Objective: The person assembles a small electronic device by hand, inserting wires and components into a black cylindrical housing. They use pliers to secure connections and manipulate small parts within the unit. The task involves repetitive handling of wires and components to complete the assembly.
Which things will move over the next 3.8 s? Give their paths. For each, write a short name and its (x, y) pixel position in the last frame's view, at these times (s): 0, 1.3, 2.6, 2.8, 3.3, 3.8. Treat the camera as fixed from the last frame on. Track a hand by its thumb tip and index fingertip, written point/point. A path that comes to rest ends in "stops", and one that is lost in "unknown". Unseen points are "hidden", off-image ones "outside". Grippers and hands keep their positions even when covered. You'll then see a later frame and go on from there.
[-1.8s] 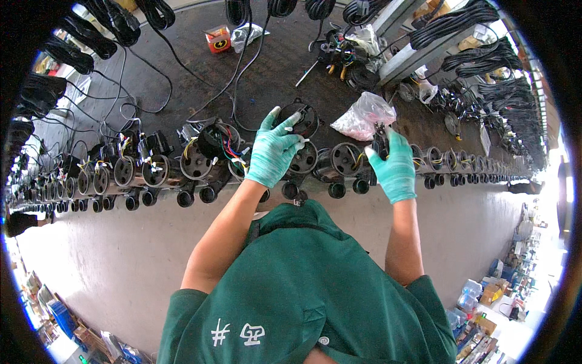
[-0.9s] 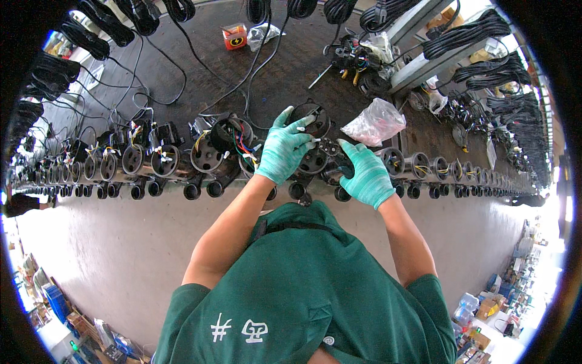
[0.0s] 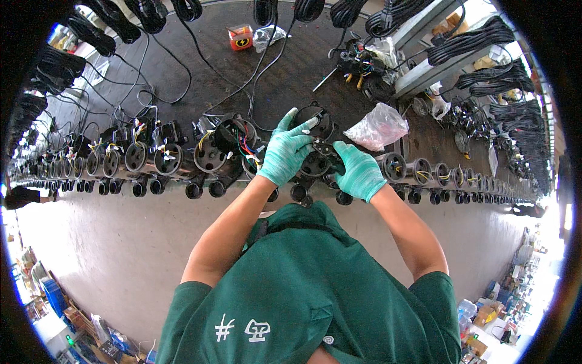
green-handled crimping pliers: (331, 156) (329, 153) (396, 155) (394, 157) (398, 161) (398, 161)
black round housing with wires: (314, 123) (313, 123) (315, 125) (315, 125) (323, 125) (324, 131)
left hand: (309, 149)/(312, 143) (308, 150)/(313, 145) (310, 154)/(311, 147) (310, 157)/(311, 149) (302, 154)/(315, 139) (305, 148)/(306, 131)
right hand: (335, 174)/(336, 145) (335, 172)/(335, 143) (391, 166)/(402, 141) (389, 163)/(399, 145) (321, 149)/(320, 133) (327, 145)/(326, 135)

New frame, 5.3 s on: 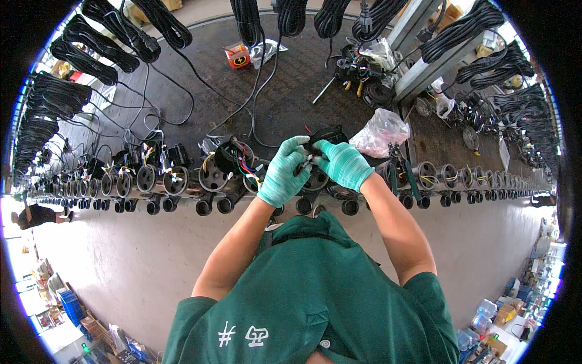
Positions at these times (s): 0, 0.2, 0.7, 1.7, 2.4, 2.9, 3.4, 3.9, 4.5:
black round housing with wires: (326, 139) (324, 137) (321, 138) (308, 141) (319, 146) (315, 140) (313, 138) (314, 136) (318, 137)
left hand: (306, 170)/(308, 159) (307, 171)/(311, 160) (308, 164)/(305, 147) (307, 159)/(305, 138) (312, 172)/(316, 163) (310, 168)/(316, 161) (311, 164)/(315, 156) (313, 159)/(318, 132) (318, 164)/(322, 140)
right hand: (315, 156)/(317, 148) (315, 155)/(319, 148) (319, 148)/(324, 146) (331, 158)/(335, 150) (326, 171)/(328, 167) (330, 160)/(329, 155) (325, 171)/(328, 165) (327, 171)/(325, 167) (326, 167)/(331, 163)

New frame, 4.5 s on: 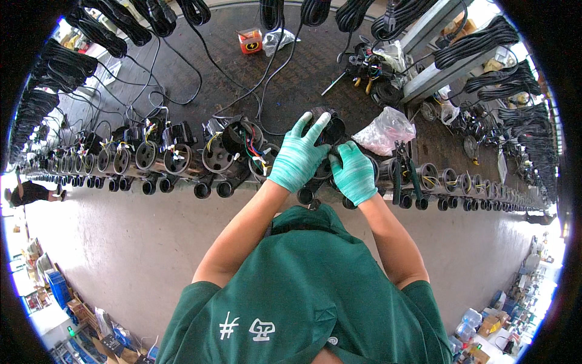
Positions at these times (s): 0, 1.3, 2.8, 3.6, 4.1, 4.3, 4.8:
black round housing with wires: (327, 127) (325, 128) (324, 136) (318, 135) (323, 130) stops
left hand: (325, 154)/(332, 131) (316, 153)/(321, 148) (313, 157)/(317, 151) (312, 160)/(316, 151) (315, 156)/(319, 149) stops
right hand: (332, 158)/(337, 154) (336, 159)/(334, 148) (342, 152)/(342, 151) (384, 139)/(383, 136) (402, 124)/(392, 113) (359, 151)/(356, 143) (333, 155)/(334, 146)

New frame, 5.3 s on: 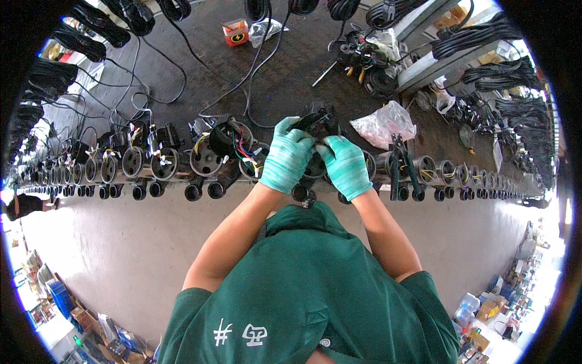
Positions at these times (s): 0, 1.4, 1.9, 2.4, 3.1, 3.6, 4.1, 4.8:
green-handled crimping pliers: (401, 162) (332, 174) (325, 171) stops
right hand: (319, 147)/(324, 142) (330, 197)/(346, 161) (321, 192)/(337, 155) (321, 188)/(332, 154) (318, 191)/(336, 155) stops

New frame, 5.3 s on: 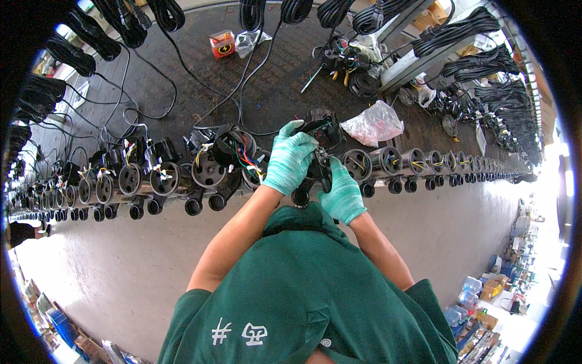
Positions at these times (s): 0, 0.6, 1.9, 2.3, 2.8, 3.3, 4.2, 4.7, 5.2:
green-handled crimping pliers: (324, 169) (317, 170) (437, 161) stops
black round housing with wires: (321, 127) (315, 127) (301, 128) (302, 127) (302, 129) stops
black round housing with wires: hidden hidden (353, 58) (361, 61) (372, 66) (443, 121) (352, 129) (376, 139) (363, 155)
black power cord: hidden hidden (318, 45) (318, 45) (390, 47) (450, 41) outside (305, 53) (303, 90)
clear plastic bag of wire caps: (374, 124) (374, 124) (396, 126) (409, 128) stops
left hand: (313, 153)/(317, 143) (306, 150)/(310, 143) (292, 141)/(288, 132) (290, 142)/(288, 133) (292, 143)/(288, 126) (391, 103)/(386, 79) (461, 35)/(460, 63) (364, 105)/(363, 98) (366, 157)/(362, 133)
right hand: (319, 190)/(333, 157) (319, 194)/(330, 155) (410, 134)/(409, 130) (317, 69)/(314, 50) (406, 35)/(397, 28) unknown

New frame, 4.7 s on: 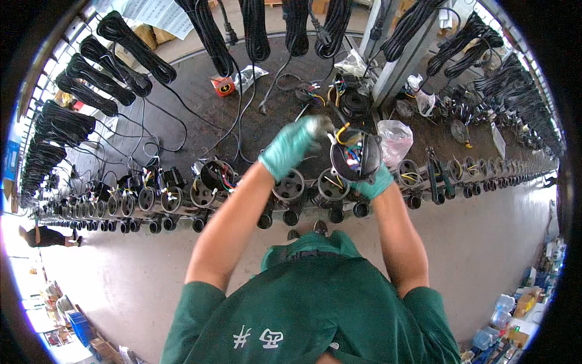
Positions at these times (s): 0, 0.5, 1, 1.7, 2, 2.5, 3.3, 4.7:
black round housing with wires: (356, 156) (342, 174) (338, 178) (337, 173) (339, 187) (339, 190) (331, 192) (311, 144)
black power cord: (273, 86) (274, 120) (293, 115) (298, 106) (299, 106) (303, 105) (303, 108) (284, 110)
left hand: (314, 124)/(324, 117) (325, 174)/(327, 152) (328, 172)/(331, 157) (312, 164)/(327, 153) (322, 181)/(323, 163) (343, 196)/(326, 164) (323, 190)/(315, 163) (320, 162)/(322, 152)
right hand: (354, 138)/(340, 136) (344, 167)/(334, 164) (353, 174)/(347, 162) (363, 137)/(351, 135) (391, 112)/(374, 114) (352, 169)/(345, 157) (382, 134)/(371, 121) (321, 156)/(325, 151)

